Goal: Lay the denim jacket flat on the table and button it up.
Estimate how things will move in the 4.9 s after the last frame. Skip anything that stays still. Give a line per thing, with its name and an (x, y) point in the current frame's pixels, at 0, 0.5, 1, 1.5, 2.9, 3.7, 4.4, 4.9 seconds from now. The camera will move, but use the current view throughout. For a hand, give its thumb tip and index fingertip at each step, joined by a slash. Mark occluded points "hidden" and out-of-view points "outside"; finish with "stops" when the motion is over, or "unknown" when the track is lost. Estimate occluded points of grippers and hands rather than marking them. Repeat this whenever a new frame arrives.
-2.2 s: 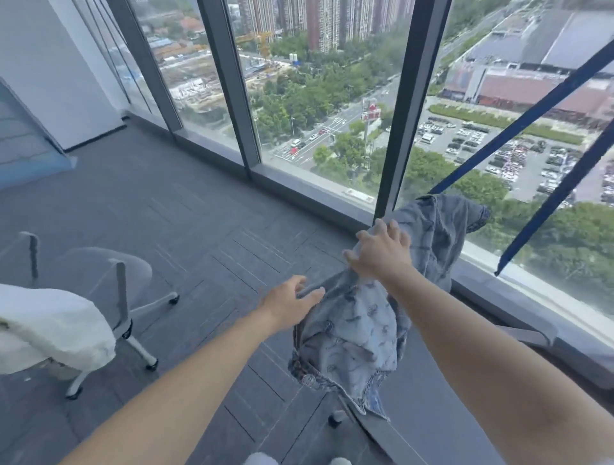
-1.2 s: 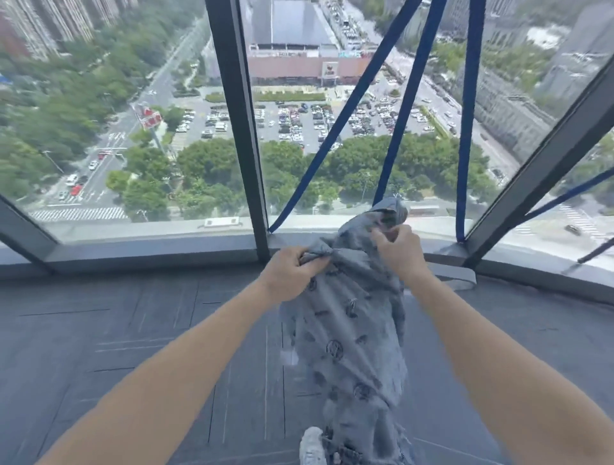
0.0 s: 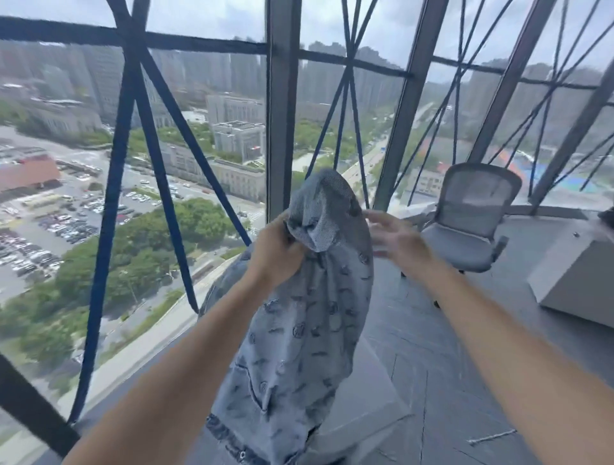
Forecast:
blue patterned denim jacket: (297, 326) (493, 355) outside outside outside outside outside outside
left hand: (309, 236)/(314, 223) (587, 217)/(605, 212) outside outside unknown
right hand: (365, 232)/(352, 216) (610, 281)/(595, 289) outside outside unknown

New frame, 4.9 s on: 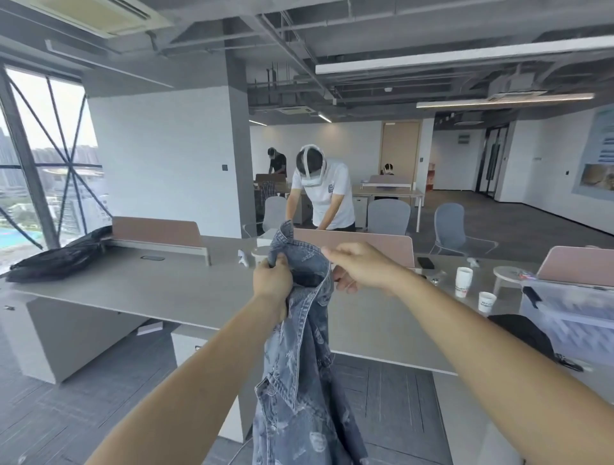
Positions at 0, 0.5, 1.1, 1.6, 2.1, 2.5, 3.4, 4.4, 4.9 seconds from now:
blue patterned denim jacket: (302, 360) (295, 351) (330, 362) (327, 377) (298, 384) (293, 410) (295, 379) (298, 280) (310, 284)
left hand: (283, 254)/(288, 260) (268, 242)/(273, 252) (253, 263)/(251, 279) (250, 298)/(241, 279) (222, 312)/(213, 312) (214, 332)/(202, 330) (233, 294)/(224, 307) (271, 237)/(270, 242) (299, 250)/(294, 252)
right hand: (321, 248)/(328, 265) (331, 271)/(331, 272) (361, 249)/(355, 247) (393, 324)/(414, 311) (380, 296)/(381, 301) (393, 340)/(392, 339) (385, 290)/(383, 282) (344, 230)/(346, 229) (355, 246)/(354, 244)

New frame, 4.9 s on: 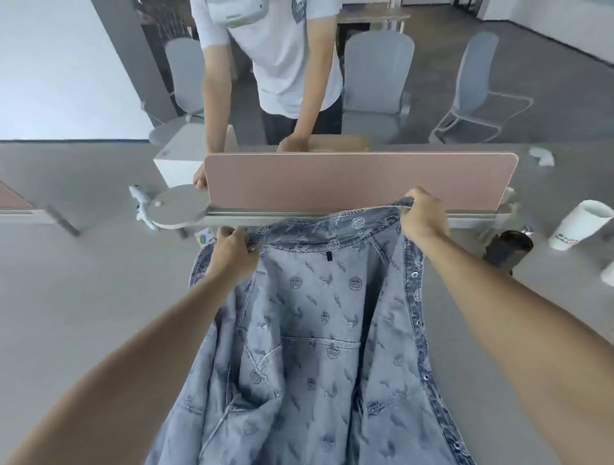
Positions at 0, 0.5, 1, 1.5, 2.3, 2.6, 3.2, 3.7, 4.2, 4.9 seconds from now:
blue patterned denim jacket: (312, 345) (313, 380) (296, 382) (312, 392) (310, 391) (296, 392) (300, 382) (346, 371) (359, 368) (389, 340)
left hand: (262, 240)/(248, 247) (272, 311)/(263, 285) (333, 410)/(339, 385) (363, 394)/(348, 396) (298, 442)/(315, 443) (251, 422)/(256, 388) (390, 427)/(384, 388) (438, 396)/(416, 364) (475, 394)/(458, 344) (473, 331)/(455, 304)
right hand: (407, 209)/(402, 202) (378, 316)/(393, 311) (409, 422)/(445, 429) (431, 442)/(436, 443) outside (376, 458)/(372, 433) (437, 434)/(443, 435) (524, 326)/(516, 321) (565, 420)/(582, 397) (560, 341)/(572, 326)

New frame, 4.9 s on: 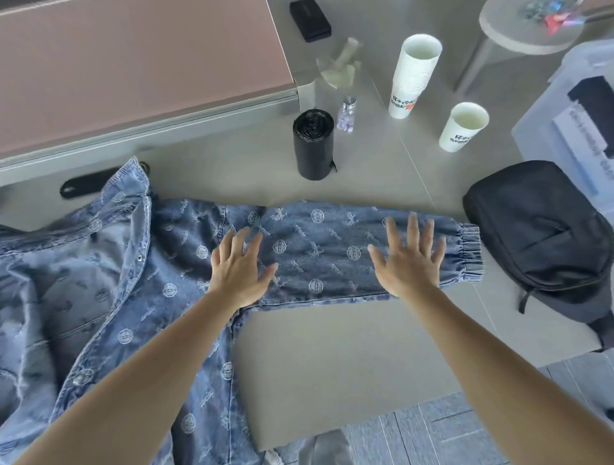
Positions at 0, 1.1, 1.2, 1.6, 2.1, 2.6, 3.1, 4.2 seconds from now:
blue patterned denim jacket: (134, 321) (156, 290) (153, 300) (122, 347) (83, 373) (81, 392) (118, 407) (137, 351)
left hand: (276, 262)/(260, 232) (290, 228)/(267, 200) (290, 240)/(268, 209) (147, 348)/(145, 331) (85, 453)/(79, 442) outside outside (158, 336)/(155, 318)
right hand: (370, 247)/(391, 222) (366, 206)/(378, 179) (369, 213)/(384, 186) (196, 308)/(196, 284) (141, 403)/(157, 371) outside/(173, 412) (287, 449)/(268, 439) (146, 222)/(172, 213)

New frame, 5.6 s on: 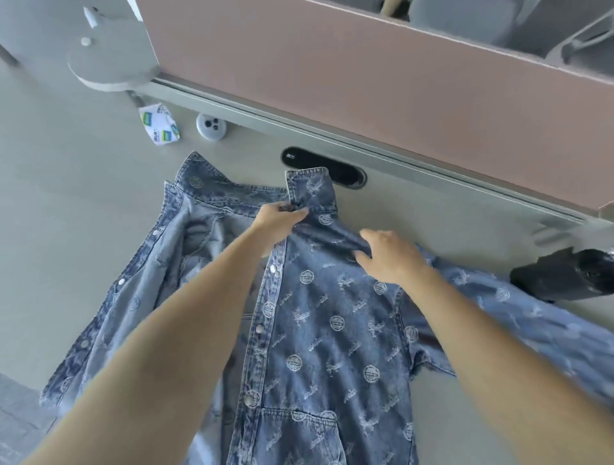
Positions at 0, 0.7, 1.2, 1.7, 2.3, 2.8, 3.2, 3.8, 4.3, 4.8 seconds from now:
blue patterned denim jacket: (273, 331) (290, 315) (291, 313) (287, 312) (302, 305) (307, 303) (298, 309) (285, 301) (280, 311) (266, 332)
left hand: (307, 207)/(299, 214) (325, 186)/(320, 195) (315, 221)/(302, 187) (326, 194)/(325, 171) (340, 180)/(332, 183) (346, 200)/(335, 176) (320, 209)/(334, 162) (314, 178)/(337, 173) (300, 178)/(318, 169) (194, 251)/(169, 229)
right hand: (353, 250)/(370, 250) (415, 275)/(451, 290) (363, 255)/(375, 232) (397, 245)/(404, 242) (469, 313)/(496, 307) (494, 348)/(537, 359) (306, 282)/(326, 276) (275, 282)/(300, 276) (274, 296)/(291, 279) (232, 282)/(241, 265)

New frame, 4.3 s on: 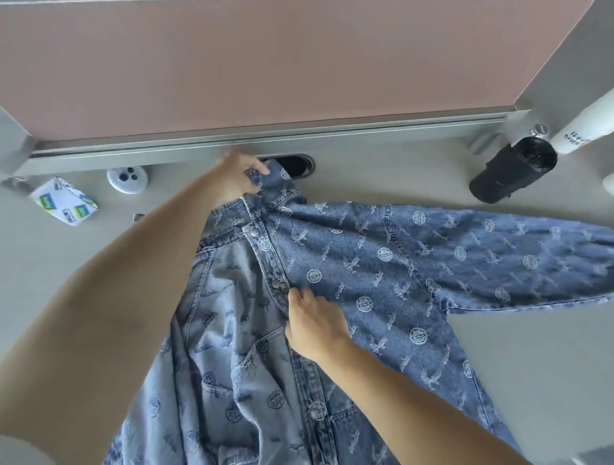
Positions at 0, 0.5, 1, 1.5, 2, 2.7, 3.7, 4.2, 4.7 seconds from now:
blue patterned denim jacket: (302, 326) (301, 351) (306, 341) (307, 390) (306, 426) (317, 402) (244, 426) (195, 390) (202, 381)
left hand: (254, 190)/(266, 173) (186, 317)/(143, 310) outside outside outside outside outside outside (133, 281)/(132, 260)
right hand: (290, 315)/(296, 290) (244, 326)/(241, 304) (187, 409)/(192, 382) (103, 458)/(128, 435) outside/(178, 408) (253, 390)/(252, 398) (238, 340)/(237, 315) (183, 342)/(194, 321) (240, 310)/(249, 284)

